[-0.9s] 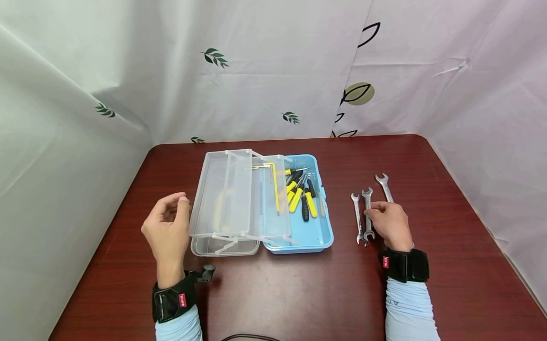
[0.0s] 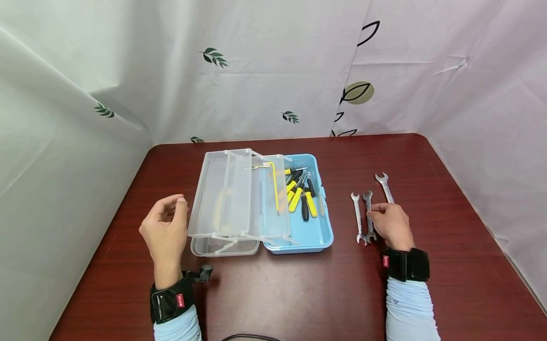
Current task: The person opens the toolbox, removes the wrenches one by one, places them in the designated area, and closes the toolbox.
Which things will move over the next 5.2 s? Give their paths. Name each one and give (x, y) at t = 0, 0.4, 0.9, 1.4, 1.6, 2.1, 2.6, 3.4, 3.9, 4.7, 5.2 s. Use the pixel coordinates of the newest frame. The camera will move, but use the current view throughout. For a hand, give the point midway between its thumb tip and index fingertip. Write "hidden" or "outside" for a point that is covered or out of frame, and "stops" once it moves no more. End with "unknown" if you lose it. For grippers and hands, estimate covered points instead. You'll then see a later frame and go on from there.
left hand: (177, 198) (178, 199) (179, 199) (181, 199) (181, 200) (183, 201) (183, 202) (184, 206) (188, 210) (192, 224) (194, 232)
right hand: (374, 212) (375, 214) (375, 216) (375, 217) (376, 218) (376, 219) (375, 217) (354, 204) (344, 206) (331, 206) (328, 208)

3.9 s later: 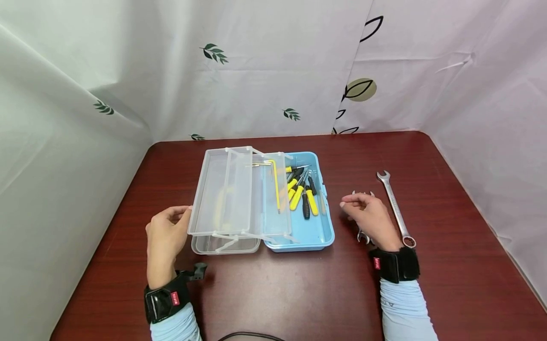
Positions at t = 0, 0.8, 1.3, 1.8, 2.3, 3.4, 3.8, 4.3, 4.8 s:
left hand: (189, 209) (193, 222) (195, 230) (196, 229) (193, 224) (186, 202) (192, 202) (205, 205) (222, 211)
right hand: (346, 204) (333, 205) (330, 206) stops

